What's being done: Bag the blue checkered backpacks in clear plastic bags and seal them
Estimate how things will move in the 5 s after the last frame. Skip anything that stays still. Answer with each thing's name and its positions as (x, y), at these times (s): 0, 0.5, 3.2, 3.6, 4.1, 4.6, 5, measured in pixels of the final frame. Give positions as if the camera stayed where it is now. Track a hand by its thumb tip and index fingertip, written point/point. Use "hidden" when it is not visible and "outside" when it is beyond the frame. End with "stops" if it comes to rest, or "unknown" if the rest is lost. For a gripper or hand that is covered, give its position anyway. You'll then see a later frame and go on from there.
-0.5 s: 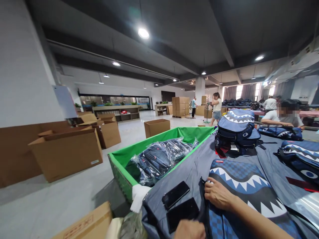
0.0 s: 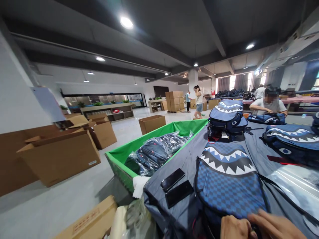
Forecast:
blue checkered shark backpack: (229, 186) (244, 198) hidden hidden (243, 208) (235, 199) (232, 192)

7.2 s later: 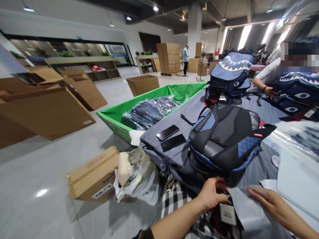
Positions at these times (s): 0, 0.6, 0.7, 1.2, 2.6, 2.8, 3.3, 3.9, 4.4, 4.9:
white tissue paper sheet: (249, 212) (252, 215) (253, 216) (241, 201) (227, 190) (228, 188) (227, 192) (229, 191) (240, 200) (243, 212)
left hand: (232, 202)/(228, 184) (226, 193)/(225, 192) (229, 196)/(229, 193) (232, 206)/(228, 194) (223, 178)/(223, 179) (226, 180)/(224, 178) (225, 180)/(220, 178) (226, 182)/(225, 179) (231, 180)/(233, 176) (233, 184)/(228, 185)

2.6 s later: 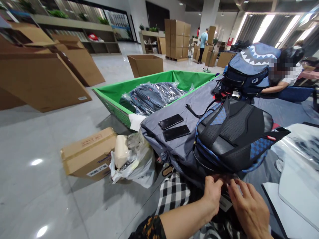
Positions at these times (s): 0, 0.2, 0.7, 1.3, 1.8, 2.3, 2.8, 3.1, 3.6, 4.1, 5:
white tissue paper sheet: (230, 189) (232, 188) (230, 191) (233, 192) (245, 202) (244, 213) (240, 209) (242, 212) (249, 214) (248, 213) (249, 215)
piece of clear tape: hidden hidden hidden hidden hidden hidden outside outside (236, 179) (237, 180) hidden
left hand: (228, 177)/(227, 177) (231, 180)/(227, 177) (229, 179)/(224, 176) (233, 183)/(231, 178) (239, 181)/(238, 176) (238, 184)/(230, 184) (235, 184)/(227, 182) (237, 183)/(229, 184) (245, 184)/(240, 180) (234, 180)/(232, 178) unknown
right hand: (232, 185)/(230, 180) (235, 189)/(231, 183) (236, 177)/(235, 178) (237, 181)/(235, 181) (237, 179)/(235, 181) outside outside outside (240, 182)/(240, 188) (241, 181)/(240, 187) (234, 175)/(232, 187)

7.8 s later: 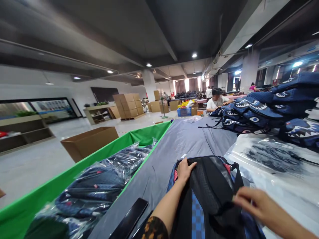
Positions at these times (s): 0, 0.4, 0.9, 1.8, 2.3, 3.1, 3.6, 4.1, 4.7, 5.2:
blue checkered shark backpack: (209, 201) (210, 195) (207, 198) (209, 204) (200, 195) (213, 236) (207, 208) (207, 202) (209, 211) (210, 208)
left hand: (194, 162)/(190, 162) (230, 172)/(230, 165) (227, 168)/(228, 169) (235, 212)/(235, 228) (181, 155)/(177, 159) (193, 187)/(191, 181) (212, 181)/(201, 171) (210, 181)/(205, 171) (198, 174)/(200, 171) (223, 233)/(219, 229)

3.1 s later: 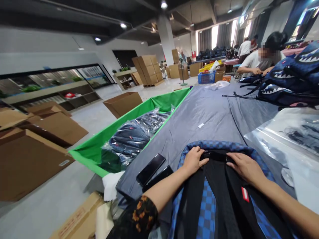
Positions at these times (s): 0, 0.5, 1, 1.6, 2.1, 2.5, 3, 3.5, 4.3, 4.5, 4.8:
blue checkered shark backpack: (222, 199) (220, 177) (220, 171) (222, 181) (224, 180) (225, 184) (225, 197) (224, 178) (223, 174) stops
clear plastic bag with black print: (294, 139) (294, 139) (294, 139) (294, 139) (294, 139) (294, 139) (294, 139) (294, 139) outside outside outside
left hand: (208, 157)/(206, 152) (232, 158)/(219, 144) (229, 156)/(225, 145) (216, 147)/(218, 144) (234, 203)/(230, 198) (228, 194)/(232, 176) (241, 223)/(238, 193) (231, 177)/(226, 156) (227, 175)/(225, 155) stops
right hand: (227, 158)/(226, 152) (219, 139)/(224, 138) (236, 138)/(233, 131) (220, 175)/(220, 160) (228, 171)/(221, 166) (222, 219)/(224, 222) (234, 170)/(225, 161) (257, 139)/(255, 142) unknown

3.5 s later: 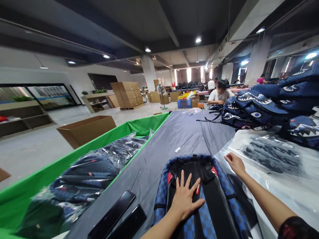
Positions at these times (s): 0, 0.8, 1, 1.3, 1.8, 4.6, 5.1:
blue checkered shark backpack: (199, 206) (198, 202) (199, 202) (198, 202) (199, 200) (201, 232) (199, 219)
clear plastic bag with black print: (272, 159) (272, 159) (272, 159) (268, 162) (257, 163) outside (197, 213)
left hand: (206, 203)/(200, 179) (202, 202)/(199, 179) (203, 201)/(199, 178) (202, 201)/(199, 179) (204, 201)/(200, 178) outside/(143, 227) unknown

